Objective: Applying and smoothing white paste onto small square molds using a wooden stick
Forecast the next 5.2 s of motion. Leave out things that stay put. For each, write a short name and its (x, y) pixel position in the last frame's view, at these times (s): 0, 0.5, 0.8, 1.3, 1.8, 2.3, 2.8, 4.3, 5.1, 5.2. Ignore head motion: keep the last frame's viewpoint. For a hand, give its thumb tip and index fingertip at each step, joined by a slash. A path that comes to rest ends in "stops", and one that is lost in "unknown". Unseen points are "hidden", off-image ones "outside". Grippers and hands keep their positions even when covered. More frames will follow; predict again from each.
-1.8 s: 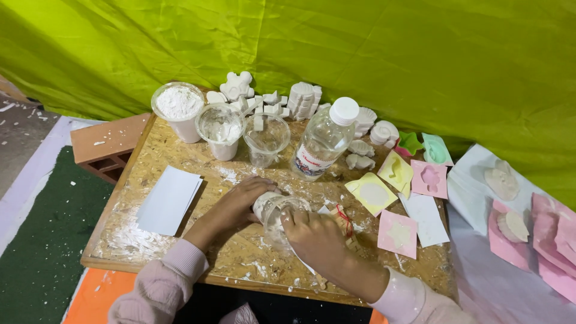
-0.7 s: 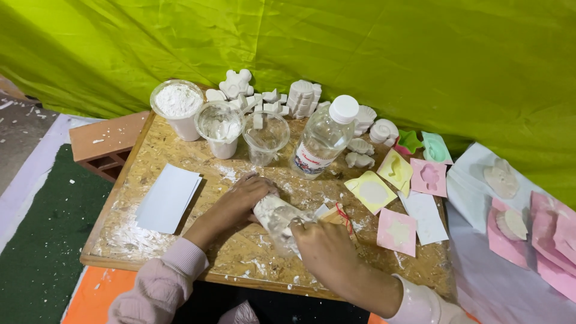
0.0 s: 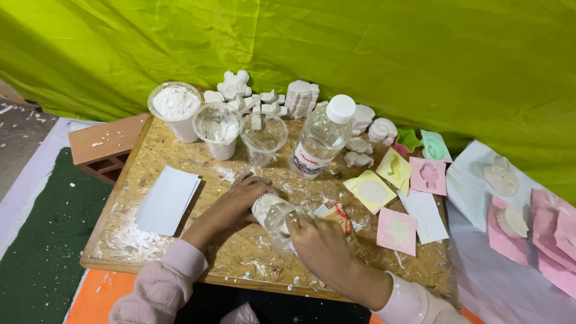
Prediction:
clear plastic cup of white paste: (279, 218) (285, 206) (281, 211) (279, 221) (276, 221) (277, 221) (278, 220) (278, 220) (284, 212) (285, 214)
wooden stirring stick: hidden (291, 209) (288, 215) (282, 226) (280, 226) (279, 223) (276, 225) (275, 219) (288, 212) (289, 217)
right hand: (306, 229)/(292, 220) (305, 226)/(297, 222) (303, 231)/(285, 227) (299, 234)/(301, 251) (296, 232)/(298, 250) (295, 231)/(296, 248) (303, 241)/(286, 225) (302, 235)/(287, 229) (309, 231)/(298, 225) (306, 234)/(299, 233)

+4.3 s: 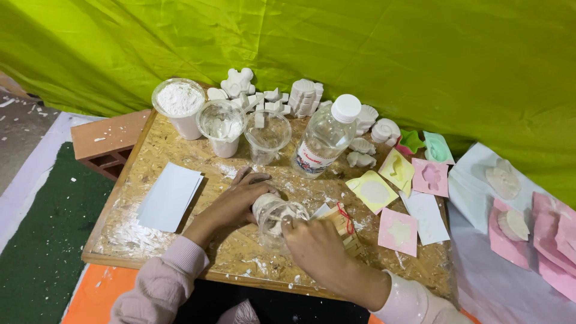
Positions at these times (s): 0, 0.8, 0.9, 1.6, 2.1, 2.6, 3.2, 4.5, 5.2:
wooden stirring stick: (277, 219) (290, 212) (291, 216) (281, 220) (281, 217) (287, 218) (284, 216) (295, 212) (292, 221)
right hand: (303, 235)/(289, 228) (311, 230)/(299, 225) (308, 234)/(301, 233) (295, 226)/(300, 243) (302, 224)/(301, 240) (305, 228)/(305, 234) (304, 230)/(293, 216) (320, 229)/(306, 220) (311, 236)/(300, 231)

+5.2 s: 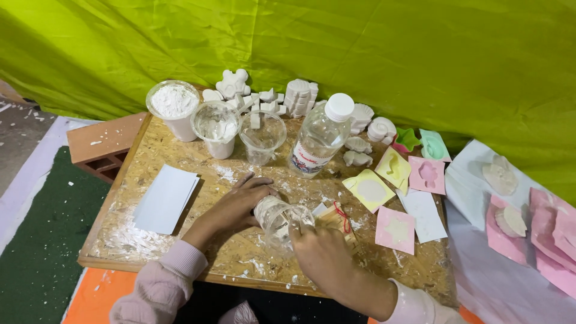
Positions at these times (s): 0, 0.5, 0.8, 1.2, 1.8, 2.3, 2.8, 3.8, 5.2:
right hand: (308, 235)/(297, 230) (314, 233)/(306, 242) (322, 238)/(309, 232) (301, 228)/(302, 241) (310, 227)/(298, 222) (306, 224)/(296, 223) (312, 234)/(295, 232) (310, 231)/(305, 241) (319, 227)/(299, 220)

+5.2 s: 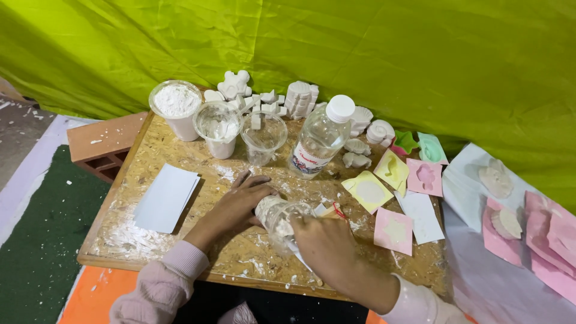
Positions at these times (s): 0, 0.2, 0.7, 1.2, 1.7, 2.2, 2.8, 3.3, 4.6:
wooden stirring stick: hidden (290, 221) (285, 215) (280, 216) (283, 221) (286, 226) (290, 220) (276, 209) (284, 211)
right hand: (318, 226)/(299, 219) (310, 231)/(303, 238) (313, 231)/(295, 218) (307, 234)/(290, 222) (310, 227)/(288, 214) (309, 237)/(300, 232) (311, 225)/(312, 242) (299, 221)/(283, 211) (301, 217)/(300, 224)

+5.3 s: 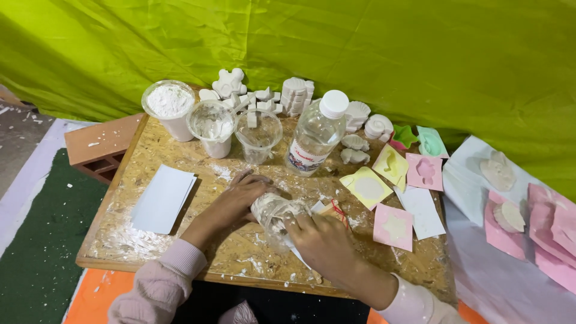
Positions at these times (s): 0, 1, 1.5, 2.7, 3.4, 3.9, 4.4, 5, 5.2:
clear plastic cup of white paste: (279, 216) (278, 216) (279, 216) (277, 217) (274, 215) (278, 215) (277, 213) (278, 204) (277, 205)
wooden stirring stick: (279, 217) (284, 215) (283, 216) (278, 214) hidden hidden (285, 222) (286, 209) (284, 206)
right hand: (301, 226)/(288, 217) (304, 226)/(290, 219) (314, 223)/(294, 221) (290, 221)/(284, 214) (284, 216)/(275, 208) (295, 220)/(287, 213) (297, 228)/(293, 219) (303, 216)/(293, 210) (300, 212)/(292, 206)

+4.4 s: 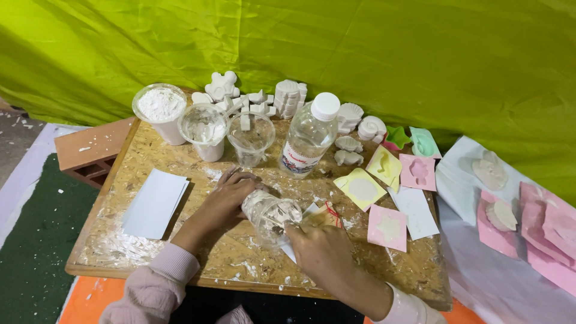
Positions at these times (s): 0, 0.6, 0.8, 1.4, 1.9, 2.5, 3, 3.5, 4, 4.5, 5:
wooden stirring stick: (279, 225) (280, 212) (277, 209) (273, 218) (280, 207) (273, 219) (280, 218) (275, 228) (286, 227) (278, 216) (275, 216)
right hand: (291, 231)/(287, 222) (296, 219)/(287, 213) (294, 215)/(286, 209) (299, 226)/(283, 220) (296, 216)/(287, 209) (294, 224)/(286, 225) (302, 224)/(298, 232) (294, 234)/(288, 232) (314, 233)/(297, 227) (296, 230)/(294, 223) (289, 217)/(285, 219)

